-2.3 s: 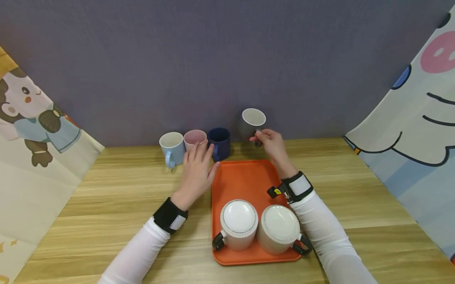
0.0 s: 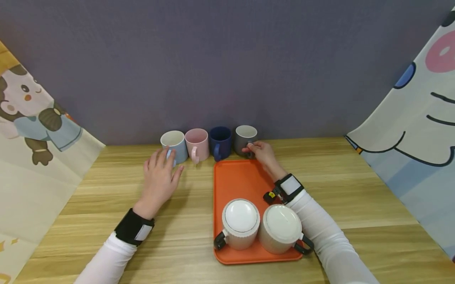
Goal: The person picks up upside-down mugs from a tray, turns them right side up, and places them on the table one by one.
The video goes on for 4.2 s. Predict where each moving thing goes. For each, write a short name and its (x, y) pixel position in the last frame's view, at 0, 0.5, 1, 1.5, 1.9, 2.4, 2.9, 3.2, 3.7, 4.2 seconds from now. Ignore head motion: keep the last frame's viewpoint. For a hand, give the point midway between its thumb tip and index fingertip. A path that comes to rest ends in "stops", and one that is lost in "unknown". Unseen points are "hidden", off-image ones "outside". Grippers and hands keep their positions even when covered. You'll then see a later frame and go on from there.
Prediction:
left hand: (179, 160) (173, 163) (170, 166) (168, 169) (166, 171) stops
right hand: (250, 146) (248, 147) (247, 148) (248, 148) (260, 144) (275, 149) (294, 173) (303, 189) (310, 214) (311, 242)

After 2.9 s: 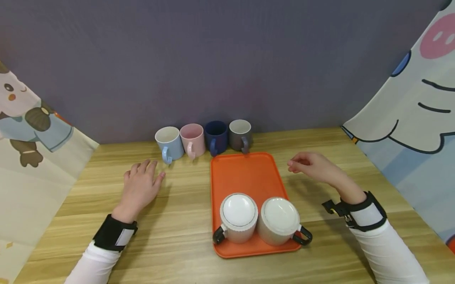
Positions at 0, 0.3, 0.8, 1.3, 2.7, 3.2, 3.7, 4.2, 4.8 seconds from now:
white ribbed mug with black handle: (278, 221) (278, 221) (278, 221) (278, 221) (277, 215) (276, 209) (274, 191) (272, 176) (267, 161)
right hand: (291, 166) (301, 182) (309, 206) (310, 234) (306, 222) (305, 212) (304, 194) (300, 181) (294, 165)

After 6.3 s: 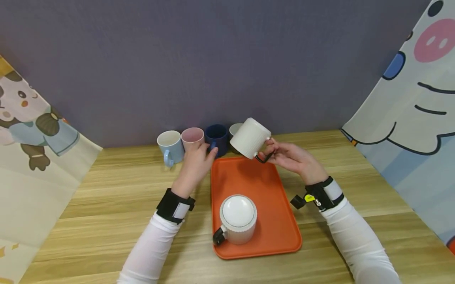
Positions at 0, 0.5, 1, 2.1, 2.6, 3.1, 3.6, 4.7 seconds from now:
white ribbed mug with black handle: (250, 138) (248, 134) (243, 128) (236, 123) (234, 123) (232, 122) stops
left hand: (215, 149) (225, 151) (231, 153) (241, 143) (235, 141) (233, 141) (229, 137) (225, 136)
right hand: (273, 142) (271, 140) (266, 134) (258, 130) (253, 133) (248, 136) (243, 137) (239, 143)

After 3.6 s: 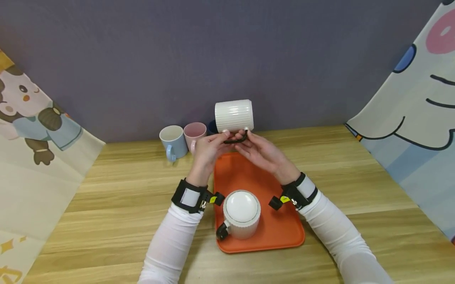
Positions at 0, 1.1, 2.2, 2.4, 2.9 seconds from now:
white ribbed mug with black handle: (234, 116) (233, 118) (223, 117) stops
left hand: (232, 133) (228, 132) (221, 129) stops
right hand: (246, 132) (243, 139) (239, 140) (237, 143) (240, 144)

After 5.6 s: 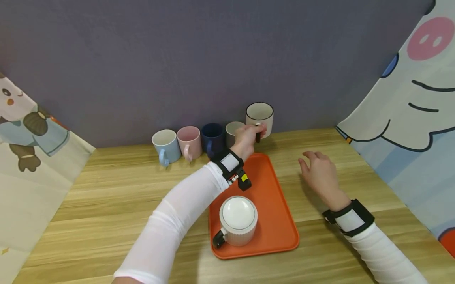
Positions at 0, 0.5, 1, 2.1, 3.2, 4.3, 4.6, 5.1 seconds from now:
white ribbed mug with black handle: (259, 120) (261, 125) (261, 127) (261, 134) stops
left hand: (268, 125) (269, 130) (271, 134) (269, 141) (262, 139) (221, 191) (219, 196) (220, 205)
right hand: (305, 158) (311, 157) (316, 157) (320, 157) (318, 162) (303, 160) (296, 160) (283, 159)

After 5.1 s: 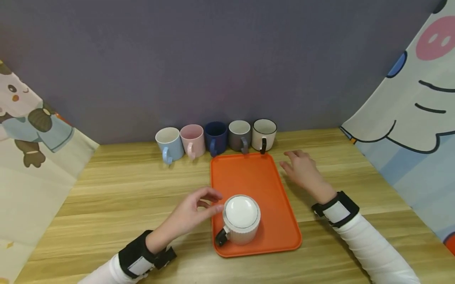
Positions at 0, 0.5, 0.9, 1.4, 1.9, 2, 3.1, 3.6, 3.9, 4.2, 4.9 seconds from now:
white ribbed mug with black handle: (241, 219) (241, 219) (241, 219) (241, 219) (243, 217) (243, 217) (232, 175) (232, 157) (234, 151) (236, 147) (238, 133)
left hand: (224, 204) (227, 214) (226, 222) (227, 237) (230, 238) (229, 237) (222, 186) (224, 169) (228, 164) (229, 159) (234, 145)
right hand: (287, 158) (278, 159) (274, 161) (268, 161) (267, 161) (268, 161) (274, 155) (269, 156) (268, 157) (267, 159) (254, 158)

